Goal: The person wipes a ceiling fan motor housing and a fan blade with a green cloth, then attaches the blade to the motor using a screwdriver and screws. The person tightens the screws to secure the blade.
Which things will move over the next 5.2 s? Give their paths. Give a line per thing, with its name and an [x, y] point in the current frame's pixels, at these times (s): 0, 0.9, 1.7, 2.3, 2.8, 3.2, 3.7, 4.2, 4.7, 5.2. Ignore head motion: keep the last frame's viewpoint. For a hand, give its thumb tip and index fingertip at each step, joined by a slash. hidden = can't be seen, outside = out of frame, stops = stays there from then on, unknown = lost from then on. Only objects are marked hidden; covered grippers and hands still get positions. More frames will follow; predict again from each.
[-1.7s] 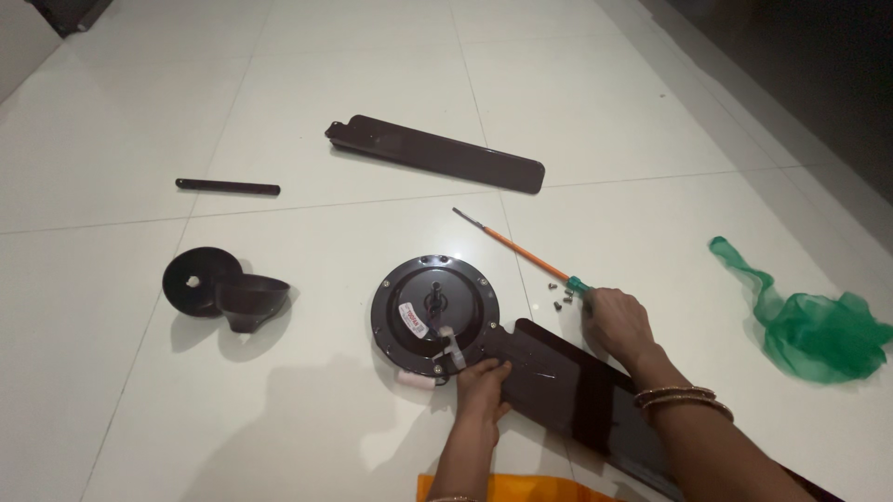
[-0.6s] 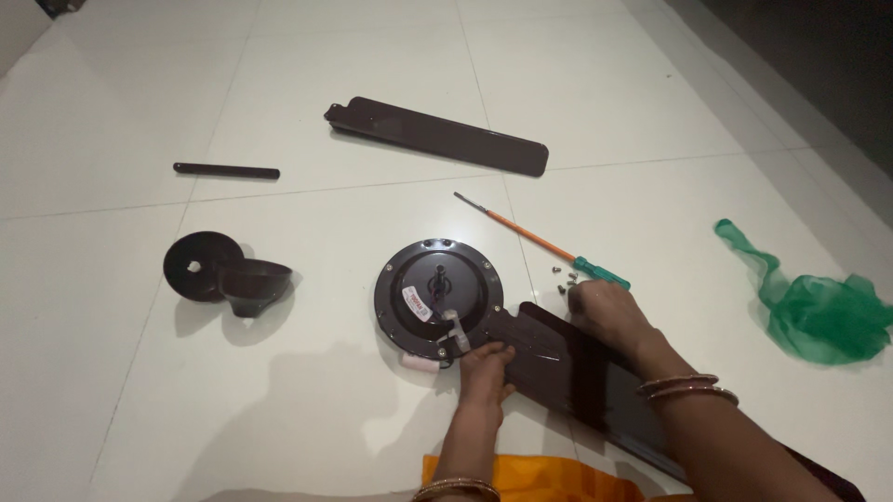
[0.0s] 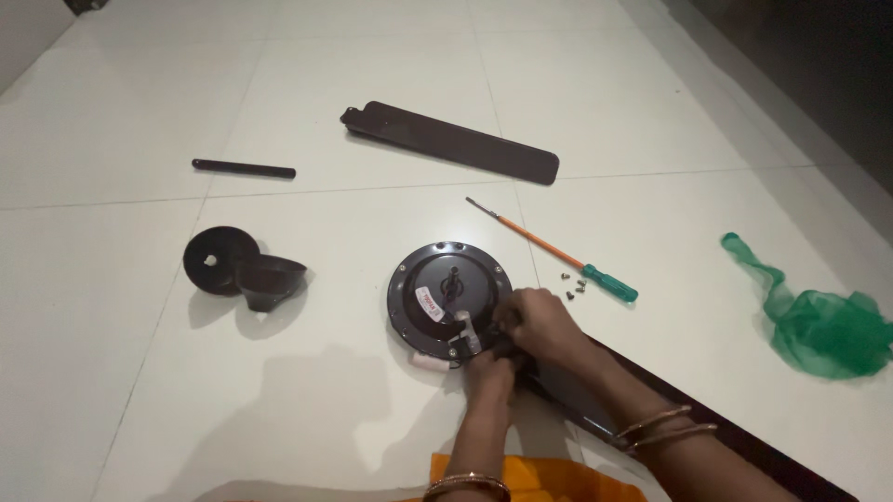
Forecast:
right hand: [517, 326]/[501, 321] [500, 339]/[498, 331] [502, 338]/[505, 335] [498, 338]/[506, 331] [502, 344]/[498, 332] [498, 337]/[505, 332] [505, 342]/[502, 333] [506, 341]/[506, 333] [503, 346]/[503, 333] [495, 337]/[499, 335]

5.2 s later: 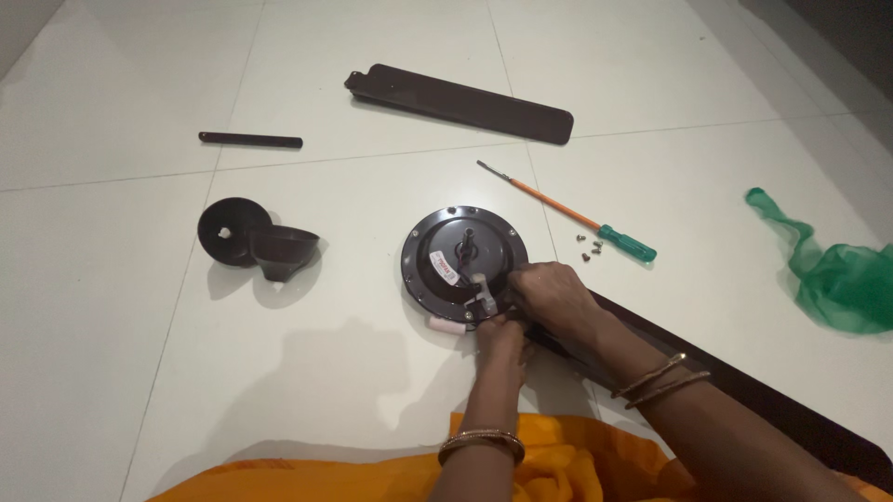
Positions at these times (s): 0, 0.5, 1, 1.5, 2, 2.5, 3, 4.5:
screwdriver with green handle and orange shaft: [567, 211] [567, 211] [567, 211] [567, 211] [567, 211] [567, 211] [567, 211] [575, 191]
left hand: [526, 316]/[528, 310] [529, 315]/[531, 308] [541, 325]/[540, 320] [466, 235]/[471, 232] [465, 236]/[467, 236] [470, 238]/[470, 229] [468, 239]/[468, 231] [548, 201]/[555, 194]
right hand: [511, 299]/[515, 297] [526, 303]/[520, 295] [523, 301]/[520, 295] [528, 297]/[526, 296] [519, 302]/[527, 295] [521, 297]/[524, 297] [523, 299]/[523, 298] [631, 226]/[633, 225]

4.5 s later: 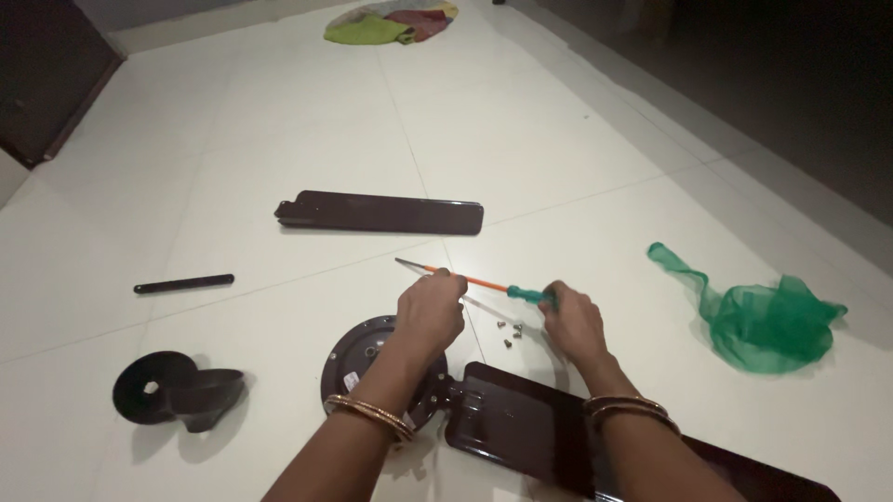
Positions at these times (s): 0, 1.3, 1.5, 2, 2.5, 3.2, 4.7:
screwdriver with green handle and orange shaft: [481, 283] [426, 335] [407, 340] [409, 341] [407, 345] [405, 352] [396, 359]
round dark fan motor housing: [385, 376] [355, 426] [364, 405] [373, 392] [373, 395] [346, 443] [346, 443]
left hand: [448, 304]/[455, 296] [388, 382]/[396, 346] [356, 376]/[363, 363] [362, 389]/[363, 367] [362, 384]/[364, 371] [367, 321]/[380, 304] [399, 301]/[396, 259]
right hand: [543, 306]/[546, 304] [400, 299]/[416, 285] [382, 305]/[401, 296] [380, 321]/[405, 312] [378, 323]/[401, 314] [374, 332]/[396, 317] [380, 350]/[391, 315]

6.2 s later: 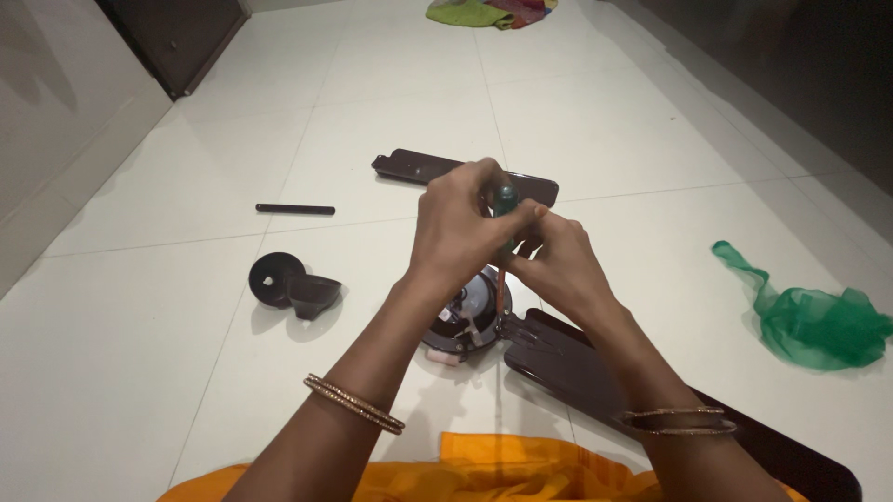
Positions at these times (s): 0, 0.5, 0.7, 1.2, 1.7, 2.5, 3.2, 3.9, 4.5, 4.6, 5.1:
screwdriver with green handle and orange shaft: [502, 259] [500, 260] [500, 260] [504, 259] [507, 258] [546, 229] [530, 246] [521, 245] [515, 252] [515, 252] [522, 254]
left hand: [539, 209]/[500, 201] [524, 215]/[523, 168] [535, 213]/[507, 180] [521, 215]/[523, 188] [528, 211]/[511, 195] [477, 234]/[477, 227] [456, 291]/[458, 290] [479, 233]/[482, 233] [556, 183]/[554, 177] [554, 182]/[566, 168] [557, 191]/[529, 193]
right hand: [489, 255]/[502, 230] [497, 254]/[496, 238] [487, 257]/[503, 237] [498, 250]/[498, 236] [486, 254]/[496, 223] [534, 210]/[541, 213] [522, 232]/[519, 231] [514, 230]/[522, 226] [518, 239]/[520, 224] [512, 244]/[511, 233] [503, 248]/[524, 239]

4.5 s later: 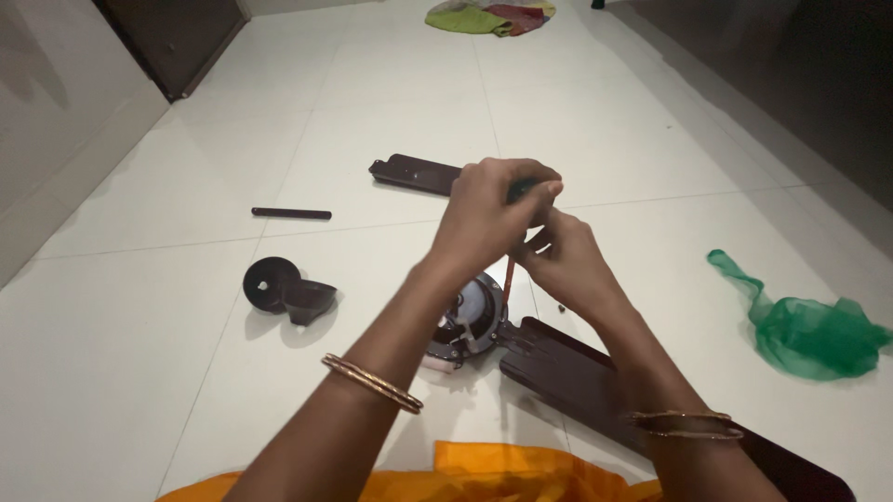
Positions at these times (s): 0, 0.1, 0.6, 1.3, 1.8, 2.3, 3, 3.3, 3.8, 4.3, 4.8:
screwdriver with green handle and orange shaft: [512, 261] [512, 261] [519, 263] [511, 263] [508, 262] [515, 261] [622, 284] [639, 299] [639, 309] stops
left hand: [553, 190]/[552, 184] [552, 189]/[564, 175] [554, 199]/[527, 199] [556, 199]/[535, 194] [550, 196]/[535, 172] [546, 195]/[534, 174] [454, 275]/[460, 263] [447, 279]/[452, 272] [448, 285]/[452, 279] [456, 291]/[455, 281] [455, 290]/[452, 286]
right hand: [515, 246]/[517, 230] [509, 251]/[508, 239] [500, 254]/[521, 246] [505, 256]/[515, 246] [510, 255]/[511, 245] [512, 249]/[513, 235] [590, 272]/[594, 273] [601, 289]/[602, 291] [527, 316]/[517, 313] [515, 319]/[511, 320] [508, 322]/[512, 314]

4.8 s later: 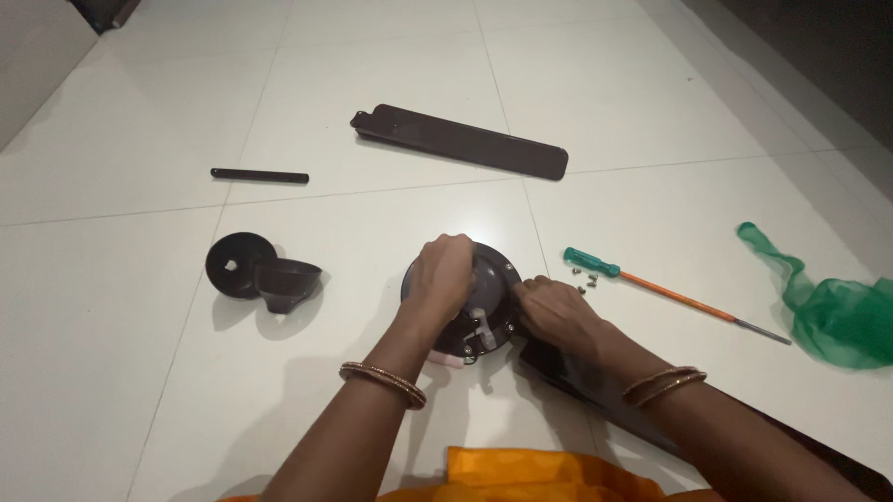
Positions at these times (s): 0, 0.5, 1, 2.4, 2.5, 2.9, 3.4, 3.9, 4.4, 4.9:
screwdriver with green handle and orange shaft: [674, 294] [674, 294] [674, 294] [674, 294] [674, 294] [674, 294] [674, 294] [670, 289] [645, 233] [575, 245]
left hand: [467, 273]/[463, 269] [464, 268]/[465, 261] [464, 267]/[467, 263] [462, 266]/[464, 263] [464, 266]/[466, 264] [465, 272]/[470, 262] [462, 268]/[464, 267] [524, 262]/[528, 247] [534, 239]/[526, 221] [565, 203]/[547, 189]
right hand: [525, 307]/[527, 298] [525, 328]/[519, 321] [517, 323]/[519, 321] [514, 321]/[517, 317] [521, 303]/[526, 298] [533, 304]/[522, 302] [540, 281]/[541, 265] [643, 286]/[641, 284] [629, 230]/[632, 228] [545, 245]/[551, 211]

